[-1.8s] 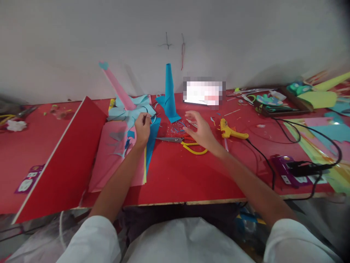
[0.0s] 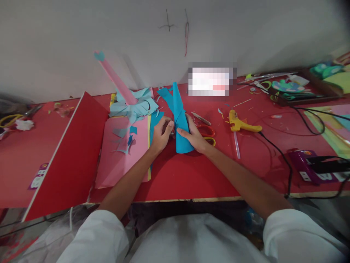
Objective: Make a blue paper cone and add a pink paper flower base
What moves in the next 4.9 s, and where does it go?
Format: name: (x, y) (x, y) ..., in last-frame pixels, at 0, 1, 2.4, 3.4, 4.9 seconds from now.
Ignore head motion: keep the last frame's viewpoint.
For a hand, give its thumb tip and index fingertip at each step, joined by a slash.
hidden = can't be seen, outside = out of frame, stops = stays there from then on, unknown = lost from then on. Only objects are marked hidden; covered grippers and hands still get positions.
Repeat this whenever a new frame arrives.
blue paper cone: (181, 122) (183, 120) (180, 124) (176, 126) (166, 128)
yellow hot glue gun: (238, 123) (238, 123) (238, 123) (238, 123) (194, 123)
left hand: (173, 121)/(172, 126) (177, 123)/(173, 127) (171, 128)/(172, 131) (165, 115)/(169, 115) (162, 111)/(175, 118)

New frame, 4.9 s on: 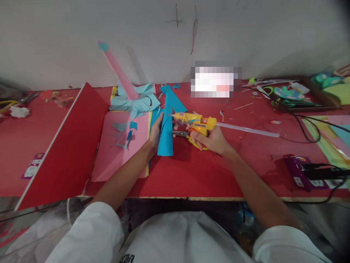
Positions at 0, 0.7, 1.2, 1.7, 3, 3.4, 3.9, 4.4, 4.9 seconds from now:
blue paper cone: (167, 126) (168, 127) (169, 127) (169, 127) (169, 127) (167, 125) (165, 125) (164, 125) (167, 118)
yellow hot glue gun: (196, 123) (190, 131) (188, 131) (189, 131) (189, 133) (189, 135) (233, 129) (247, 136) (247, 136)
left hand: (164, 108)/(176, 116) (166, 109)/(179, 118) (167, 109)/(179, 116) (166, 110)/(178, 113) (166, 109)/(177, 114) (163, 108)/(175, 114) (162, 108)/(171, 113) (158, 110)/(163, 111) (154, 107)/(159, 107)
right hand: (191, 131)/(189, 131) (184, 137)/(186, 141) (182, 137)/(184, 139) (182, 137)/(187, 143) (183, 139)/(188, 145) (184, 142)/(184, 143) (222, 135)/(222, 136) unknown

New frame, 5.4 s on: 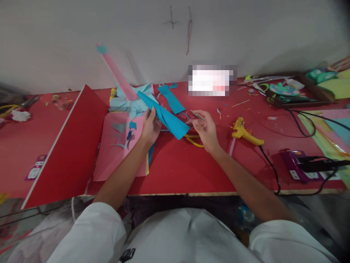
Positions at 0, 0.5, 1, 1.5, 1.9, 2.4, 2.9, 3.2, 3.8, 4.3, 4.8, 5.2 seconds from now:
blue paper cone: (165, 117) (176, 116) (181, 114) (188, 114) (189, 115) (186, 116) (187, 116) (183, 113) (184, 116) stops
left hand: (154, 105)/(153, 109) (163, 111)/(159, 110) (158, 110)/(149, 110) (158, 109)/(156, 112) (157, 108)/(155, 111) (156, 109)/(154, 113) (154, 108)/(152, 113) stops
right hand: (194, 121)/(195, 114) (194, 121)/(197, 116) (201, 116)/(203, 114) (201, 116)/(204, 112) (203, 116)/(206, 112) (199, 119)/(203, 111) (200, 118)/(207, 108) (202, 117)/(211, 101) (198, 121)/(202, 102) (198, 121)/(204, 101) (200, 118)/(205, 99) (201, 118)/(203, 101)

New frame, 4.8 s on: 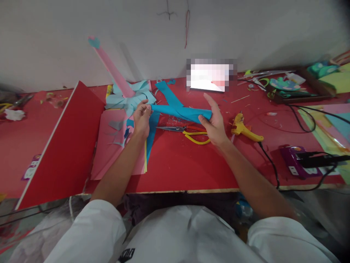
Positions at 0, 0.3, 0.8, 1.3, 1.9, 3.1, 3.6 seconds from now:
blue paper cone: (183, 113) (183, 113) (160, 102) (164, 60) (168, 67) stops
scissors with yellow and red handles: (185, 131) (185, 131) (185, 131) (185, 131) (185, 131) (195, 122) (194, 121)
left hand: (150, 106)/(150, 110) (149, 104)/(149, 109) (128, 92)/(129, 99) (150, 18)/(149, 16) (158, 54)/(159, 43) (159, 116)/(162, 117) (166, 128)/(170, 127)
right hand: (198, 115)/(203, 94) (199, 115)/(201, 97) (206, 111)/(202, 107) (197, 115)/(192, 113) (195, 121)/(189, 118) (199, 131)/(195, 117) (186, 136)/(181, 136)

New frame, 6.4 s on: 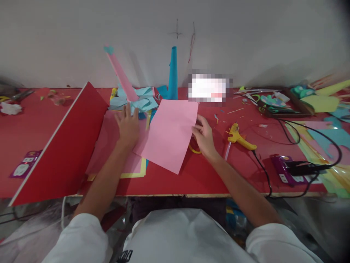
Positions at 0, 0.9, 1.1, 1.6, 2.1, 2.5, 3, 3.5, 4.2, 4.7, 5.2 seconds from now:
pink paper sheet: (174, 136) (181, 134) (183, 137) (184, 139) (183, 136) (184, 123) (180, 122) (145, 91) (182, 128) (181, 135) (182, 135)
left hand: (141, 117)/(141, 108) (155, 125)/(160, 115) (158, 127)/(164, 117) (163, 131)/(164, 132) (163, 132)/(164, 132) (164, 128)/(156, 132) (162, 123)/(160, 121) (147, 115)/(147, 116) (167, 128)/(161, 114) (164, 125)/(163, 118) (162, 125)/(162, 119)

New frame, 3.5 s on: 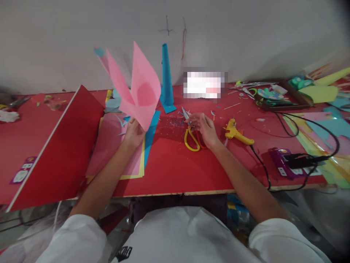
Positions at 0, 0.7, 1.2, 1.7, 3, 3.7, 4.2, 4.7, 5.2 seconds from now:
pink paper sheet: (138, 91) (177, 127) (177, 134) stops
left hand: (142, 116)/(143, 117) (163, 127)/(157, 114) (159, 124)/(159, 118) (158, 125)/(158, 119) stops
right hand: (201, 113)/(191, 118) (193, 120)/(194, 113) (190, 123)/(191, 117) (192, 121)/(193, 118) (193, 120)/(192, 118) stops

